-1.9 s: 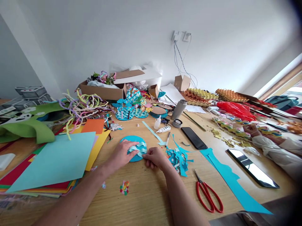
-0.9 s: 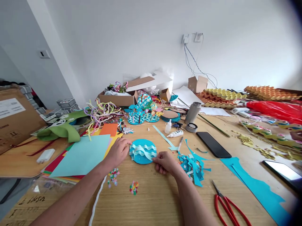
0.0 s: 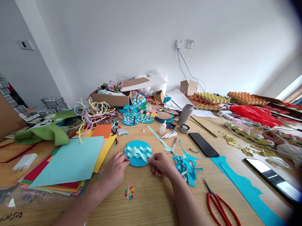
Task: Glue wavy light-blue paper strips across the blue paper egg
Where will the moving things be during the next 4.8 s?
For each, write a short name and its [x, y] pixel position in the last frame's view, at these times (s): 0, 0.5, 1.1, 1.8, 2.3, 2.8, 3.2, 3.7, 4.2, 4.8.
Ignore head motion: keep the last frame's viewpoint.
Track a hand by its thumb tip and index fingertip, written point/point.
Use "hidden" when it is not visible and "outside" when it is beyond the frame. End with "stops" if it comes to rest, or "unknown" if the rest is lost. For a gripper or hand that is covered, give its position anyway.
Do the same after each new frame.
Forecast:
light-blue paper strip: [143, 156] [143, 156] [143, 156] [144, 157] [148, 154] [150, 155] [150, 154] [144, 158] [142, 159] [137, 160]
right hand: [147, 159]/[152, 163] [147, 160]/[151, 163] [148, 160]/[151, 163] [147, 161]/[151, 166] [155, 156]/[160, 161] [160, 158]/[165, 164] [159, 155]/[164, 164] [145, 158]/[146, 153] [144, 161]/[142, 158] [139, 161]/[136, 160]

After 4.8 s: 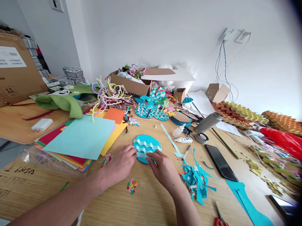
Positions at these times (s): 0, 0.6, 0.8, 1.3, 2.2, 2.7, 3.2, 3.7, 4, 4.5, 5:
left hand: [132, 160]/[139, 160] [132, 160]/[140, 160] [132, 161]/[141, 159] [131, 161]/[139, 160] [133, 162]/[142, 157] [134, 164]/[144, 156] unknown
right hand: [148, 158]/[144, 156] [147, 151]/[146, 153] [147, 151]/[145, 153] [149, 157]/[141, 155] [150, 157]/[145, 151] [149, 157]/[146, 153] [148, 157]/[146, 154] [148, 157]/[145, 154] [147, 156]/[145, 154] [147, 157]/[146, 155] [146, 154]/[144, 153]

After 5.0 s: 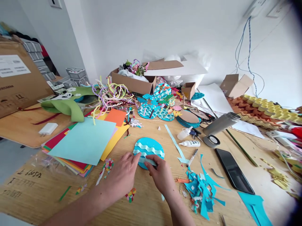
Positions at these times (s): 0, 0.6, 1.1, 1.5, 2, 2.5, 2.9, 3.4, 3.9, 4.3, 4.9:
left hand: [128, 171]/[141, 154] [135, 163]/[139, 163] [131, 171]/[142, 162] [130, 177]/[144, 162] [132, 174]/[144, 162] [132, 175]/[143, 162] [133, 174]/[143, 162] [134, 174]/[143, 162] [134, 174]/[143, 161] [135, 172]/[143, 161] [135, 172]/[143, 161]
right hand: [146, 161]/[144, 158] [145, 160]/[144, 158] [147, 163]/[144, 159] [147, 165]/[144, 163] stops

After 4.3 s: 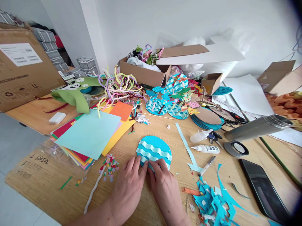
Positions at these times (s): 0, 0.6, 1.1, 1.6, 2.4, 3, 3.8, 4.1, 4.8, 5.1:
right hand: [152, 169]/[147, 164] [152, 169]/[148, 164] [152, 169]/[147, 164] [153, 167]/[149, 162] [153, 167]/[148, 166] [153, 168]/[149, 163] [158, 166]/[155, 159] stops

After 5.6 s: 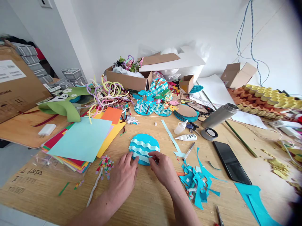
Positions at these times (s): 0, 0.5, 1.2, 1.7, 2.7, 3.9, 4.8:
left hand: [134, 166]/[139, 158] [134, 166]/[139, 158] [134, 165]/[139, 158] [134, 165]/[140, 157] [136, 161]/[139, 157] [141, 157]/[142, 157] [130, 157]/[138, 156]
right hand: [151, 158]/[147, 155] [150, 158]/[147, 155] [148, 159]/[144, 154] [147, 158]/[143, 159] [147, 155]/[145, 148] [148, 160]/[145, 159] [148, 163]/[143, 160]

